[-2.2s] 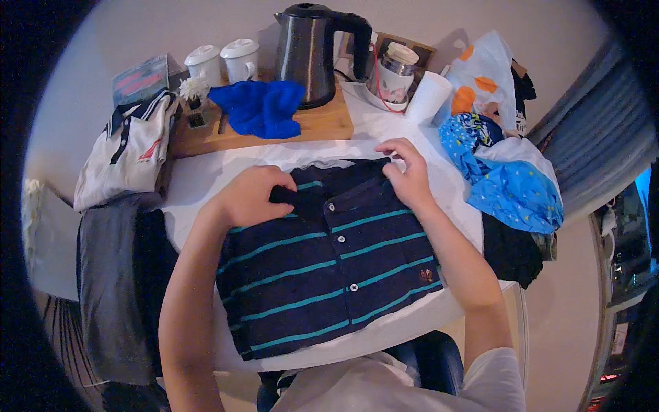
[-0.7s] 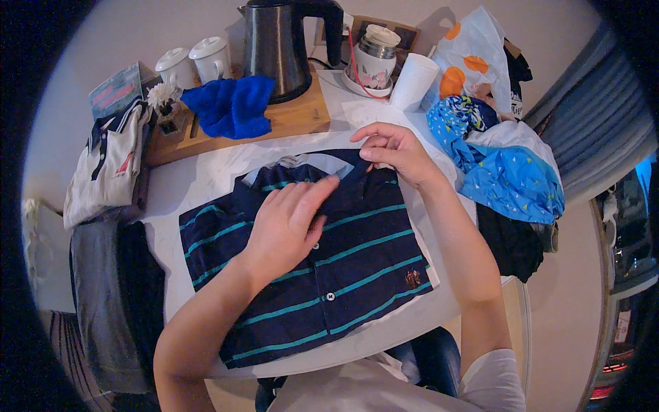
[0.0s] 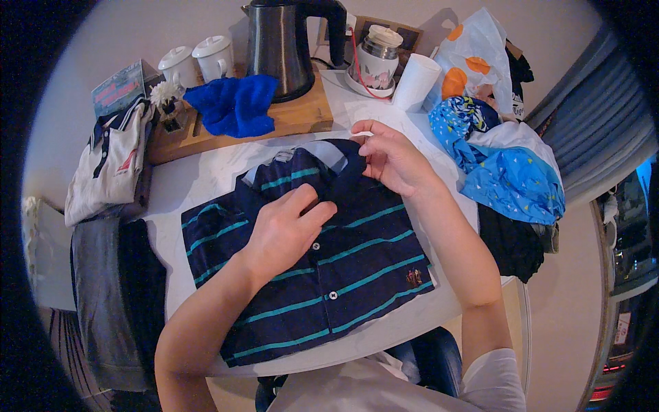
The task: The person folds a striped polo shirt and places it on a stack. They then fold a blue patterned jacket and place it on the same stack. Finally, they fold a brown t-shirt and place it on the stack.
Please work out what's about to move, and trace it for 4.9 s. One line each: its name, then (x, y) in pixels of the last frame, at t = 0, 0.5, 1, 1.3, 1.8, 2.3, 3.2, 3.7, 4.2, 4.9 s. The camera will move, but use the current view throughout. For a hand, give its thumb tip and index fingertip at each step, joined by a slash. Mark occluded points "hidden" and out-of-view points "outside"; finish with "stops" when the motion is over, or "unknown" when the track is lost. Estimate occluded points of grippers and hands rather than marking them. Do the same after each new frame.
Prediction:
left hand: (316, 228)/(330, 210) (323, 225)/(321, 218) (267, 174)/(259, 165) (260, 182)/(258, 171) (257, 189)/(263, 166) (253, 187)/(256, 154) (242, 195)/(244, 169) (269, 169)/(254, 132) (305, 204)/(293, 165) (388, 320)/(394, 272)
right hand: (360, 146)/(354, 129) (344, 142)/(349, 129) (327, 167)/(341, 160) (341, 164)/(352, 150) (344, 154)/(341, 151) (345, 162)/(344, 136) (369, 180)/(356, 156) (323, 174)/(326, 129) (318, 189)/(318, 154) (321, 186)/(321, 152)

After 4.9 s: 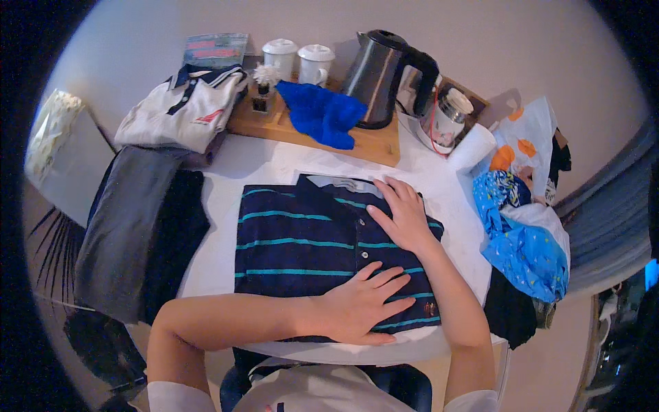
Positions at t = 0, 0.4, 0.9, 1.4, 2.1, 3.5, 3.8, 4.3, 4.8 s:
navy polo shirt with teal stripes: (340, 260) (342, 258) (337, 261) (335, 266) (152, 158) (180, 103) (183, 103) (180, 109) (172, 103)
left hand: (393, 338)/(411, 298) (336, 246)/(334, 223) (270, 220)/(235, 217) (288, 245)/(278, 190) (161, 138)/(190, 66) (201, 88)/(195, 68) (206, 88)/(205, 61) (198, 95)/(216, 68) (132, 106)/(137, 85)
right hand: (372, 209)/(379, 180) (385, 202)/(396, 176) (425, 221)/(437, 217) (410, 274)/(431, 218) (270, 153)/(313, 58) (227, 99)/(225, 62) (222, 97)/(235, 59) (199, 122)/(204, 98) (179, 145)/(178, 116)

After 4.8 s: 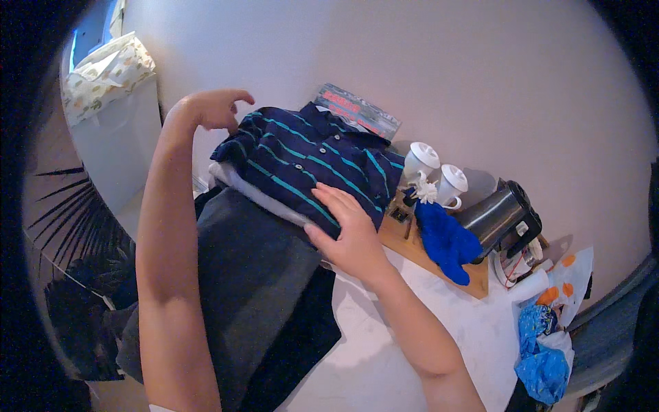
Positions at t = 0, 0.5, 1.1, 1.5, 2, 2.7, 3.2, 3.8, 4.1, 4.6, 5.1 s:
navy polo shirt with teal stripes: (307, 165) (309, 163) (306, 164) (311, 162) (327, 161) (330, 164) (316, 162) (325, 173) stops
blue patterned jacket: (542, 356) (542, 356) (542, 356) (542, 356) (542, 356) (542, 356) (542, 356) (542, 356) (539, 360) (548, 357) (517, 375)
left hand: (237, 128)/(249, 103) (236, 150)/(270, 108) (220, 77)/(222, 74) (358, 187)/(368, 149) (377, 190)/(375, 164) (379, 136)/(374, 135) (375, 177)/(376, 155) (331, 153)/(341, 129) (371, 151)/(376, 122) (482, 326)/(478, 322) (445, 376)/(464, 367)
right hand: (311, 228)/(318, 191) (316, 220)/(318, 196) (314, 222)/(320, 193) (341, 214)/(347, 211) (325, 224)/(338, 205) (304, 244)/(312, 215) (315, 250)/(323, 232) (504, 337)/(516, 328) (544, 356)/(559, 356) (519, 345)/(525, 330) (496, 377)/(511, 362)

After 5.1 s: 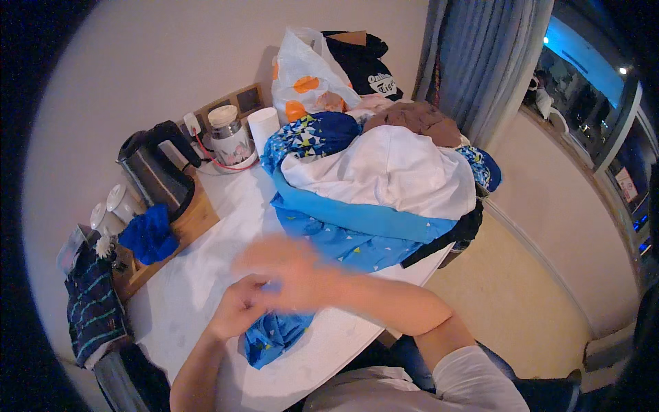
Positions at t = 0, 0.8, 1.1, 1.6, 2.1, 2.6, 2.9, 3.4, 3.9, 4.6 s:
blue patterned jacket: (355, 211) (289, 286) (294, 292) (278, 313) (256, 321) (247, 330) (252, 323) (263, 321) (255, 327) (246, 323)
left hand: (265, 309)/(271, 283) (224, 323)/(212, 284) (244, 340)/(240, 301) (239, 390)/(234, 373) (152, 353)/(124, 311) outside/(194, 380) (215, 392)/(210, 365) (204, 371)/(189, 348) (110, 349)/(89, 324) (188, 296)/(206, 266)
right hand: (252, 293)/(239, 270) (314, 411)/(293, 410) (325, 174)/(322, 154) (264, 305)/(268, 296) (303, 255)/(294, 234) (273, 316)/(240, 277) (285, 324)/(279, 294) (305, 159)/(279, 183) (376, 250)/(379, 238) (322, 208)/(287, 188)

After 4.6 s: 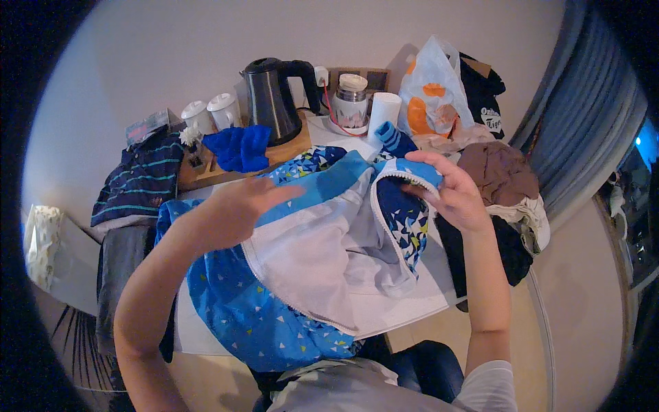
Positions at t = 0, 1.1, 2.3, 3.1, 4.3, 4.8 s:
blue patterned jacket: (304, 257) (340, 231) (346, 216) (349, 219) (344, 231) (351, 230)
left hand: (265, 207)/(300, 190) (386, 186)/(390, 170) (387, 204)/(396, 183) (385, 206)/(395, 191) (396, 214)/(406, 190) (401, 204)/(406, 179)
right hand: (432, 185)/(409, 159) (395, 204)/(392, 209) (409, 217)/(411, 224) (400, 210)/(399, 208) (417, 199)/(416, 197) (415, 200)/(416, 193)

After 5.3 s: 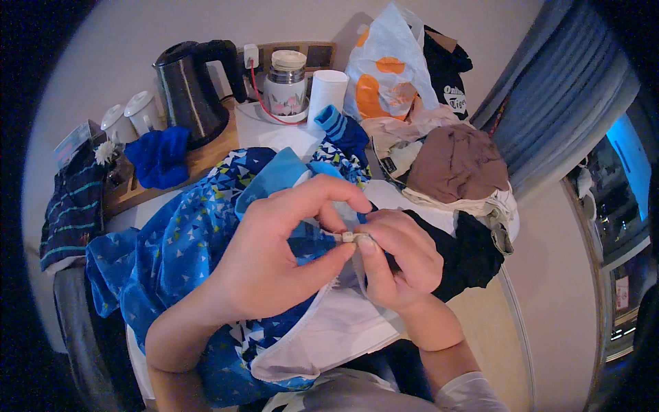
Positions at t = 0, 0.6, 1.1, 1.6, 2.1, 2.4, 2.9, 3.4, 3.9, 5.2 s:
blue patterned jacket: (247, 278) (246, 278) (254, 271) (255, 263) (259, 260) (262, 264) (266, 256) (277, 269) (287, 267) (268, 266)
left hand: (343, 251)/(357, 208) (348, 266)/(357, 233) (334, 255)/(337, 231) (339, 256)/(342, 234) (326, 299)/(342, 257) (335, 288)/(333, 261) (238, 136)/(243, 108) (282, 410)/(290, 360) (98, 255)/(111, 257) (188, 295)/(189, 260)
right hand: (357, 238)/(361, 228) (353, 251)/(358, 247) (353, 241)/(357, 237) (352, 246)/(359, 240) (375, 242)/(378, 236) (393, 215)/(392, 214) (336, 257)/(338, 206) (472, 166)/(451, 152) (491, 139)/(472, 133) (346, 281)/(343, 247)

